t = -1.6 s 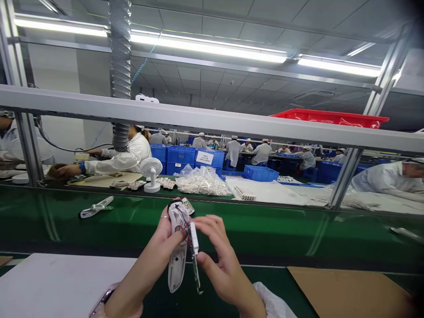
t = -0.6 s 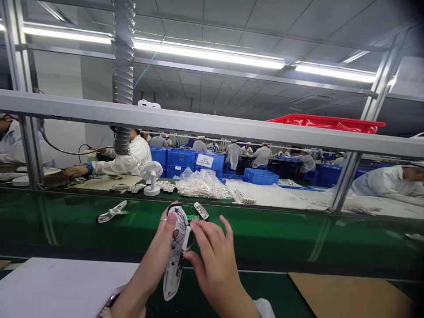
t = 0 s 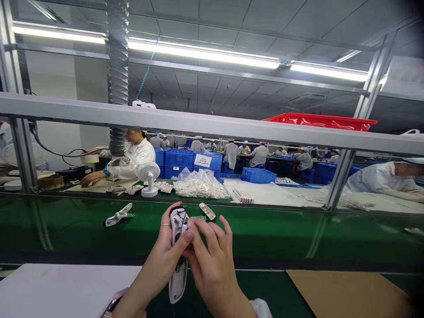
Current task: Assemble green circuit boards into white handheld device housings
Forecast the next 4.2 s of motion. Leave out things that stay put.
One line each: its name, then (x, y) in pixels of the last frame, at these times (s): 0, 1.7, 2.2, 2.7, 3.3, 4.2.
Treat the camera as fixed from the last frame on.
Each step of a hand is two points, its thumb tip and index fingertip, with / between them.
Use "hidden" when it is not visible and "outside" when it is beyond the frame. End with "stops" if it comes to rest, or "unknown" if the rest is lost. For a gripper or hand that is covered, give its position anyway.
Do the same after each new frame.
white device housing with wired green circuit board: (178, 252) (39, 238) (15, 242) (118, 243) (167, 249) (160, 249)
white device housing with wired green circuit board: (119, 216) hidden (50, 268) (34, 311) stops
left hand: (192, 221)/(180, 203) (121, 199)/(148, 193) (124, 200)/(144, 197) (130, 199)/(138, 203) (173, 216)/(169, 203) (167, 220)/(162, 199)

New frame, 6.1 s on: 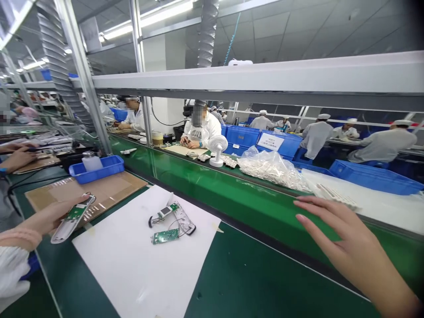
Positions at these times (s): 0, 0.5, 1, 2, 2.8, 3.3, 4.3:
white device housing with wired green circuit board: (163, 212) (163, 212) (163, 212) (163, 212) (200, 186) (274, 206) (262, 218)

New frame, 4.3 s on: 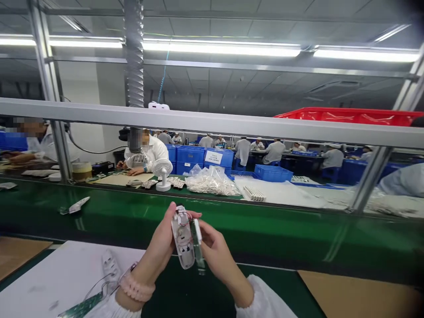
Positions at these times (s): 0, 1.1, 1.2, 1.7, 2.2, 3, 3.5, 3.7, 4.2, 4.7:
white device housing with wired green circuit board: (185, 238) (182, 258) (181, 259) (181, 260) (180, 251) (181, 253) (181, 246) stops
left hand: (177, 203)/(197, 217) (186, 229)/(180, 208) (186, 233)/(181, 207) (191, 231)/(183, 206) (188, 215)/(188, 206) (190, 216)/(189, 215) (184, 213)/(184, 206) (188, 215)/(184, 207) (185, 216)/(185, 215) (188, 217)/(186, 204)
right hand: (191, 237)/(187, 228) (197, 244)/(196, 221) (198, 244)/(197, 221) (200, 244)/(198, 222) (196, 250)/(192, 229) (187, 262)/(186, 235) (191, 251)/(191, 226) (192, 249)/(190, 228) (188, 254)/(185, 234) (192, 248)/(188, 228)

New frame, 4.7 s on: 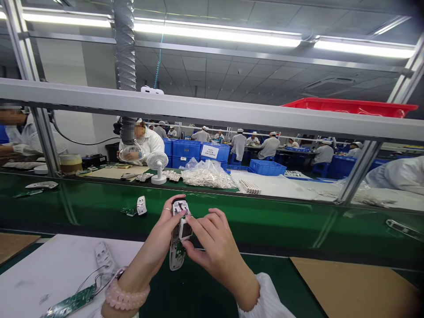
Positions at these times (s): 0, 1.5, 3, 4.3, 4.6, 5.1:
white device housing with wired green circuit board: (179, 236) (189, 245) (182, 239) (187, 255) stops
left hand: (185, 207)/(183, 195) (190, 208)/(187, 198) (185, 206)/(178, 197) (199, 217)/(194, 206) (198, 216)/(194, 206) (199, 216)/(191, 203)
right hand: (189, 238)/(185, 218) (191, 234)/(194, 211) (178, 243)/(179, 252) (193, 239)/(191, 218) stops

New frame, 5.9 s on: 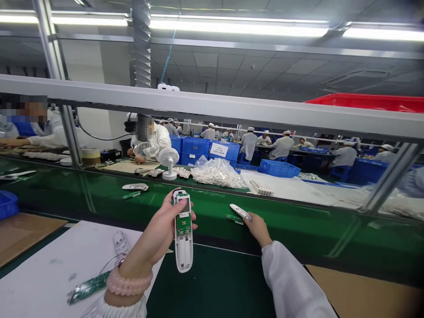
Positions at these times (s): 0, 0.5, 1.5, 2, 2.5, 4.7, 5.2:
white device housing with wired green circuit board: (183, 230) (187, 241) (200, 254) (196, 251) (196, 248) hidden hidden
white device housing with wired green circuit board: (240, 212) (166, 271) (172, 271) stops
left hand: (188, 200)/(186, 193) (191, 205)/(192, 201) (208, 211)/(200, 200) (206, 210)/(200, 200) (206, 206)/(196, 196) unknown
right hand: (240, 216)/(242, 214) (179, 272)/(179, 261) (205, 238)/(207, 215) (200, 239)/(203, 220) (201, 234)/(202, 214) unknown

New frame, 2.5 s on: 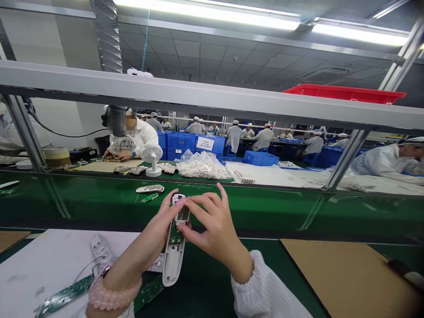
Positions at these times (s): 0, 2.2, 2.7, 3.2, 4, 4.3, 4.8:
white device housing with wired green circuit board: (150, 189) (150, 189) (150, 189) (189, 189) (171, 216) (181, 216) (180, 210)

